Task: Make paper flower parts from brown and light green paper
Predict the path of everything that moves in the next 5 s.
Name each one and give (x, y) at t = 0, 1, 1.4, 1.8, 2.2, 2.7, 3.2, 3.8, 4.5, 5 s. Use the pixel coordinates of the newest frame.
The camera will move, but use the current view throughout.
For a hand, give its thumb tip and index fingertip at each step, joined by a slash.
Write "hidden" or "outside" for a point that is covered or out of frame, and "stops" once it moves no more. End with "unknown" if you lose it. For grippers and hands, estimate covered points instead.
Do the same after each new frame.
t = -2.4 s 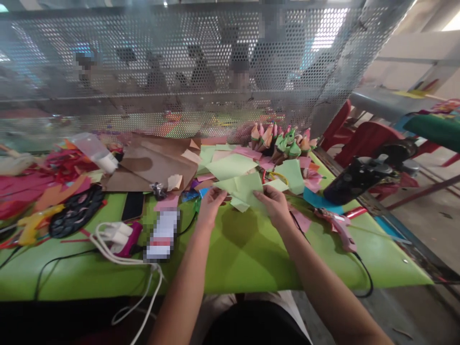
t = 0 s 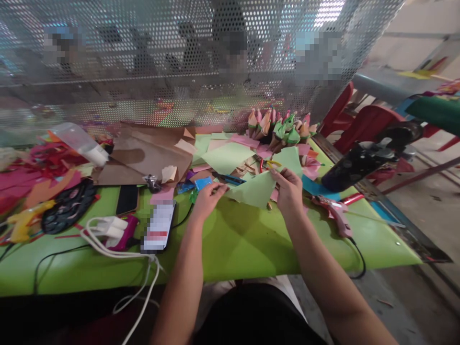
light green paper piece: (254, 191) (243, 183) (248, 182) (248, 190) (249, 192) (250, 186) (251, 184) (251, 186) (242, 183) (250, 196)
left hand: (229, 187)/(229, 192) (227, 187)/(229, 189) (229, 188)/(233, 188) (230, 189)/(233, 189) (233, 189)/(235, 187) (236, 189)/(240, 181) (237, 191)/(240, 182) (237, 192)/(240, 181) (231, 191)/(231, 181) (236, 199)/(236, 183)

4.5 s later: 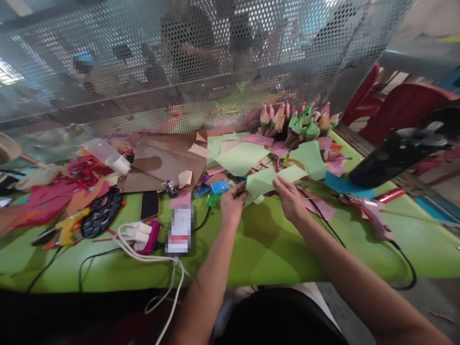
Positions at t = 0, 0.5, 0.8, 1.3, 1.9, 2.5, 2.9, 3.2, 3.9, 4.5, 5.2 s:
light green paper piece: (259, 184) (269, 196) (267, 193) (266, 201) (268, 199) (267, 196) (263, 197) (267, 201) (268, 202) stops
left hand: (248, 193)/(247, 182) (254, 200)/(253, 184) (250, 197)/(250, 182) (249, 200)/(257, 182) (251, 196)/(254, 199) (251, 195)/(251, 189) (246, 190)/(246, 190) (252, 194)/(256, 192) (255, 191)/(253, 194) stops
right hand: (271, 181)/(264, 183) (270, 188)/(267, 181) (274, 184)/(271, 178) (261, 192)/(258, 186) (265, 188)/(265, 189) (268, 183)/(270, 187) (266, 187)/(266, 187) (258, 192)/(257, 195) (257, 192)/(263, 196) (258, 191)/(260, 193) (257, 190)/(262, 196)

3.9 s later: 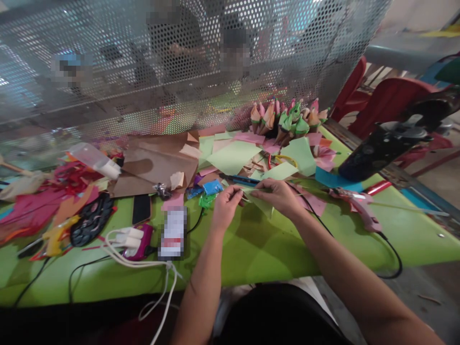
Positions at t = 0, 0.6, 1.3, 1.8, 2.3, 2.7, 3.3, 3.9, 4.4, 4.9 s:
light green paper piece: (259, 201) (259, 202) (259, 204) (259, 205) (260, 202) (258, 195) (248, 180) (259, 178) (259, 187) (264, 188)
left hand: (246, 190)/(244, 194) (246, 192)/(244, 193) (246, 193)/(246, 196) (247, 192)/(246, 198) (244, 190)/(246, 189) (239, 189)/(242, 191) (231, 183)/(234, 189) (243, 187)/(248, 183) (240, 186)/(247, 187) (248, 190)/(254, 187)
right hand: (248, 192)/(254, 195) (249, 191)/(251, 192) (248, 189)/(253, 195) (248, 191)/(253, 197) (248, 191)/(251, 194) (254, 186)/(255, 185) (267, 175)/(266, 168) (253, 188)/(252, 186) (250, 196)/(253, 193) (253, 193)/(253, 184)

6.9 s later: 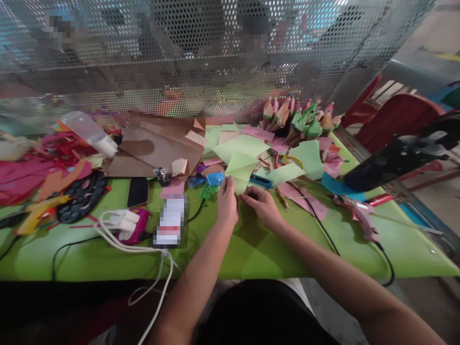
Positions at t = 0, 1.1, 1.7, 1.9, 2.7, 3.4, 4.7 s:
light green paper piece: (241, 171) (245, 171) (247, 173) (247, 173) (257, 175) (267, 171) (262, 176)
left hand: (233, 175)/(235, 174) (235, 176)/(236, 176) (240, 176)/(240, 178) (239, 177)/(239, 178) (250, 184)/(254, 183) (253, 185)/(254, 184) (245, 180)/(246, 183)
right hand: (238, 196)/(246, 201) (239, 195)/(245, 200) (252, 187)/(252, 191) (253, 188)/(253, 193) (247, 192)/(253, 192) (258, 182)/(263, 188) (248, 190)/(251, 194)

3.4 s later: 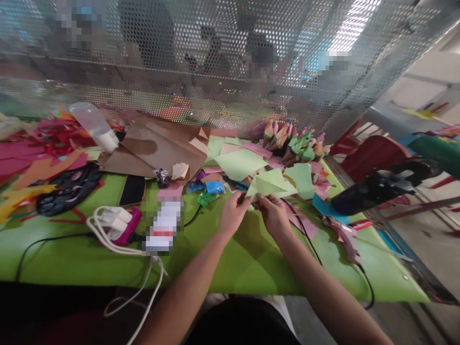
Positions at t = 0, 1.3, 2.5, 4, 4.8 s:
light green paper piece: (267, 185) (262, 189) (261, 198) (257, 205) (251, 198)
left hand: (252, 197)/(253, 196) (245, 191)/(246, 194) (245, 193)/(248, 198) (245, 195)/(252, 191) (242, 197)/(249, 187)
right hand: (258, 195)/(261, 201) (248, 201)/(249, 205) (272, 197)/(271, 180) (257, 205)/(248, 194) (255, 200)/(250, 192)

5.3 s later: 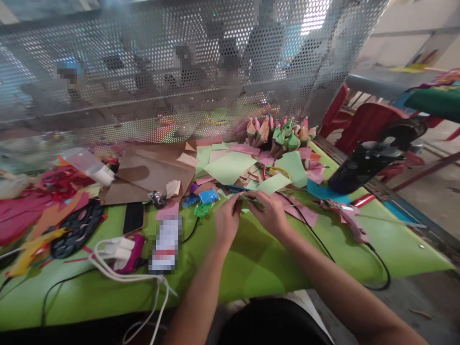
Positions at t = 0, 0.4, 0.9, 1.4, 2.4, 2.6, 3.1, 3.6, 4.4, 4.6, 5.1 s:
left hand: (239, 203)/(243, 194) (240, 204)/(246, 195) (244, 200)/(248, 197) (221, 191)/(222, 194) (223, 191)/(223, 196) (228, 192)/(226, 196) (227, 192)/(226, 197) (225, 191)/(223, 199) (236, 196)/(233, 201) (238, 197)/(236, 200) (241, 197)/(233, 201)
right hand: (248, 201)/(241, 197) (248, 200)/(241, 199) (247, 201)/(241, 201) (253, 193)/(254, 196) (249, 196)/(245, 192) (245, 199)/(246, 199) (251, 191)/(250, 200) (250, 198)/(247, 194) (242, 206)/(241, 200) (244, 203)/(245, 202) (249, 195)/(250, 199)

